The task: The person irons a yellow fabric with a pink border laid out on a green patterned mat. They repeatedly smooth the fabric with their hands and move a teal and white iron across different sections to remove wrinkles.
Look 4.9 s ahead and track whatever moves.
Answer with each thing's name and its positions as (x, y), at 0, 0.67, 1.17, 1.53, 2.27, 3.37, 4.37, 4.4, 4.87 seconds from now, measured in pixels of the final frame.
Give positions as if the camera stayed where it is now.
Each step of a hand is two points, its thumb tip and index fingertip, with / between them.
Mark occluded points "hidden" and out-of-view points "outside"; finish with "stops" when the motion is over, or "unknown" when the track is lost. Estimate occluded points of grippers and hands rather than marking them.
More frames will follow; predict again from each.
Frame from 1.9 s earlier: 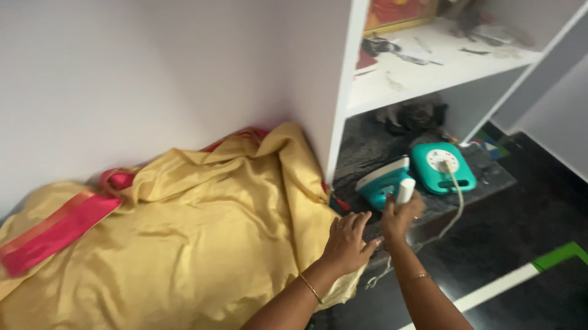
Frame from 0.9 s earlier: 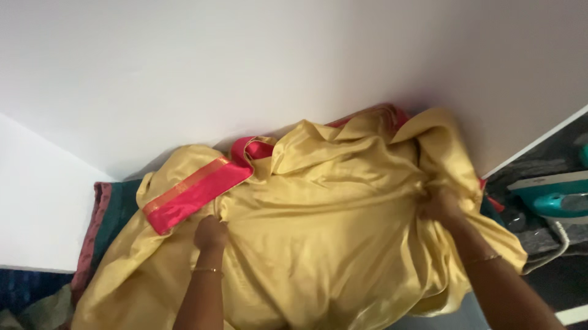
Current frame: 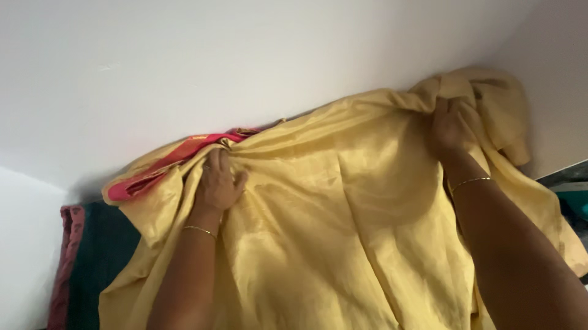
yellow fabric with pink border: (335, 211) (347, 234) (340, 240) (357, 239) (433, 292) (350, 253) (317, 241) (318, 240) (314, 236)
teal and white iron: (574, 202) (574, 202) (574, 202) (574, 202) (574, 202) (376, 279) (379, 251) (377, 245) (365, 219)
left hand: (242, 173)/(223, 150) (245, 243)/(217, 244) (236, 232)/(219, 223) (349, 247)/(330, 219) outside (320, 249)/(310, 232) (322, 255)/(301, 222) stops
right hand: (424, 115)/(437, 94) (458, 216)/(493, 197) (463, 205)/(477, 190) (383, 250)/(386, 232) outside (385, 286)/(392, 260) (373, 244)/(386, 224) (370, 235)/(383, 216) (359, 209)/(376, 186)

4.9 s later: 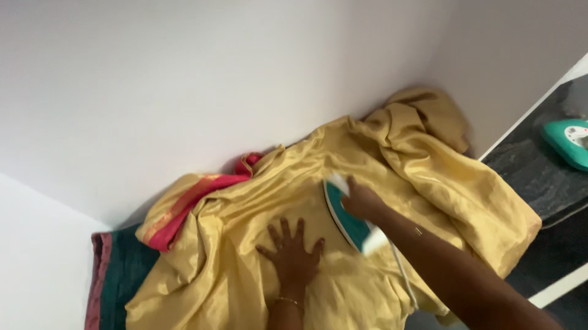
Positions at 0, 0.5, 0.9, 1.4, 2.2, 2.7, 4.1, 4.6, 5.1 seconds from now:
yellow fabric with pink border: (312, 215) (313, 211) (347, 187) (328, 217) (320, 216) (321, 232) (315, 224) (333, 207) (320, 236)
teal and white iron: (352, 215) (356, 228) (327, 222) (409, 213) (311, 271) (396, 208) (376, 177) (310, 249) (370, 249)
left hand: (322, 243)/(300, 221) (318, 241)/(292, 222) (310, 234)/(290, 217) (317, 234)/(291, 216) (288, 267)/(261, 243) (293, 267)/(265, 242) (286, 258)/(264, 242) (276, 260)/(248, 243) (283, 258)/(261, 240)
right hand: (344, 198)/(352, 177) (347, 209)/(352, 191) (318, 203)/(323, 182) (403, 199)/(406, 182) (298, 250)/(307, 236) (386, 187)/(395, 179) (364, 172)/(364, 166) (282, 242)/(296, 233) (353, 227)/(366, 226)

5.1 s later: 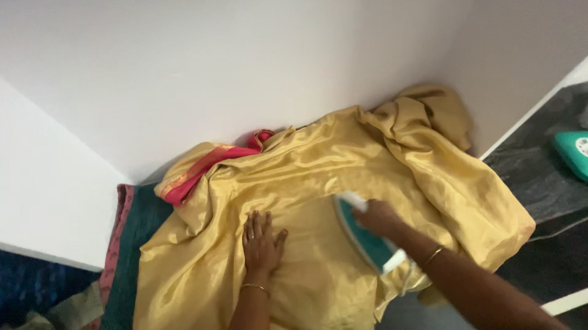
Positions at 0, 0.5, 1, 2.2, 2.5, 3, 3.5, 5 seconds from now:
yellow fabric with pink border: (322, 215) (319, 207) (325, 189) (386, 181) (394, 181) (370, 192) (335, 198) (334, 178)
teal and white iron: (367, 234) (392, 227) (363, 198) outside (558, 170) (551, 160) stops
left hand: (285, 230)/(267, 212) (288, 232)/(268, 216) (343, 217)/(326, 201) (566, 232)/(553, 205) outside/(587, 196) (527, 221)/(518, 197) (269, 218)/(245, 210) (280, 185)/(266, 168)
right hand: (353, 211)/(365, 213) (376, 207)/(388, 212) (352, 179)/(364, 186) outside (552, 189)/(559, 181) (530, 206)/(552, 199) (409, 198)/(425, 171) (391, 163)/(411, 134)

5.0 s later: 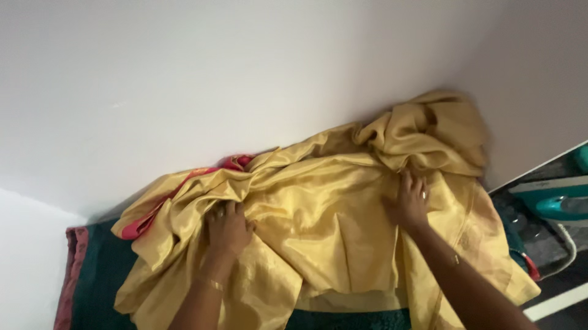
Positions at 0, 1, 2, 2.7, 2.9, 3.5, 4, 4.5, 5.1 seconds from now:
yellow fabric with pink border: (317, 215) (369, 240) (306, 244) (308, 242) (309, 243) (305, 244) (314, 245) (304, 242) (315, 238)
left hand: (255, 222)/(241, 201) (377, 309)/(353, 247) (163, 305)/(163, 292) (259, 283)/(266, 269) (253, 260)/(257, 249) (263, 279)/(266, 278) (301, 289)/(293, 279) (285, 266)/(292, 263) (248, 269)/(255, 257)
right hand: (382, 199)/(406, 168) (437, 264)/(434, 237) (339, 264)/(349, 236) (356, 271)/(367, 238) (360, 295)/(353, 264) (388, 277)/(380, 269) (352, 292)/(349, 270) (377, 287)/(358, 277) (388, 290)/(381, 272)

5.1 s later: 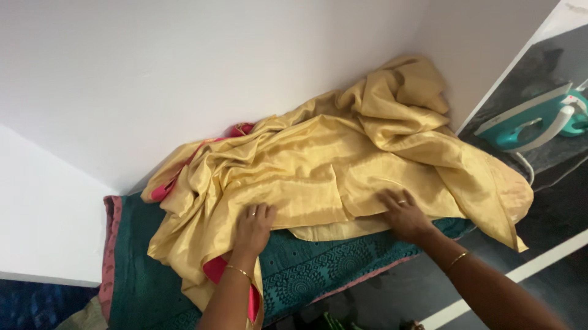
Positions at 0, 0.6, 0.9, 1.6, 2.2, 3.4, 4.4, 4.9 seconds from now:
yellow fabric with pink border: (322, 174) (319, 179) (320, 180) (340, 174) (354, 179) (321, 164) (303, 173) (306, 175)
teal and white iron: (526, 122) (526, 122) (526, 122) (526, 122) (528, 136) (318, 216) (378, 222) (358, 208)
left hand: (267, 220)/(271, 209) (243, 233)/(243, 215) (227, 239)/(233, 220) (325, 212)/(296, 202) (564, 191)/(557, 155) (294, 197)/(290, 183) (316, 231)/(309, 191) (339, 240)/(310, 194)
right hand: (388, 220)/(380, 209) (422, 225)/(410, 211) (424, 235)/(412, 227) (401, 202)/(414, 177) (526, 159)/(538, 153) (309, 197)/(320, 190) (376, 232)/(378, 219) (341, 197)/(353, 192)

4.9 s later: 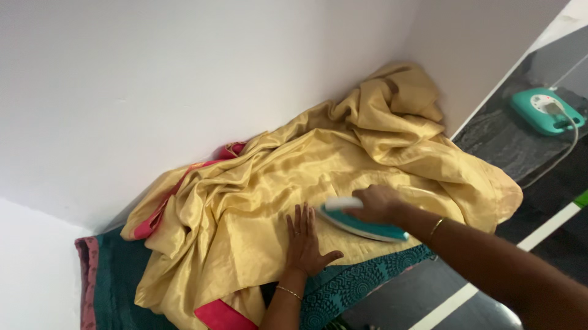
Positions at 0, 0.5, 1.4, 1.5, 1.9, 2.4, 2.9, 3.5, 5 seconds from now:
yellow fabric with pink border: (308, 191) (315, 175) (319, 178) (318, 179) (314, 182) (309, 176) (315, 184) (315, 182) (324, 183)
teal and white iron: (364, 220) (316, 225) (396, 210) (383, 209) (360, 181) (327, 204) (310, 245) (415, 208) (385, 231)
left hand: (344, 254)/(310, 208) (316, 231)/(292, 201) (330, 235)/(295, 201) (339, 250)/(300, 204) (331, 256)/(287, 204) (292, 248)/(256, 214) (297, 227)/(268, 205) (307, 216)/(288, 208) (309, 274)/(278, 219)
right hand: (344, 210)/(355, 203) (306, 202)/(317, 201) (389, 215)/(384, 204) (373, 213)/(370, 202) (343, 170)/(357, 165) (311, 203)/(321, 191) (296, 224)/(309, 221) (399, 198)/(406, 192) (389, 243)/(385, 231)

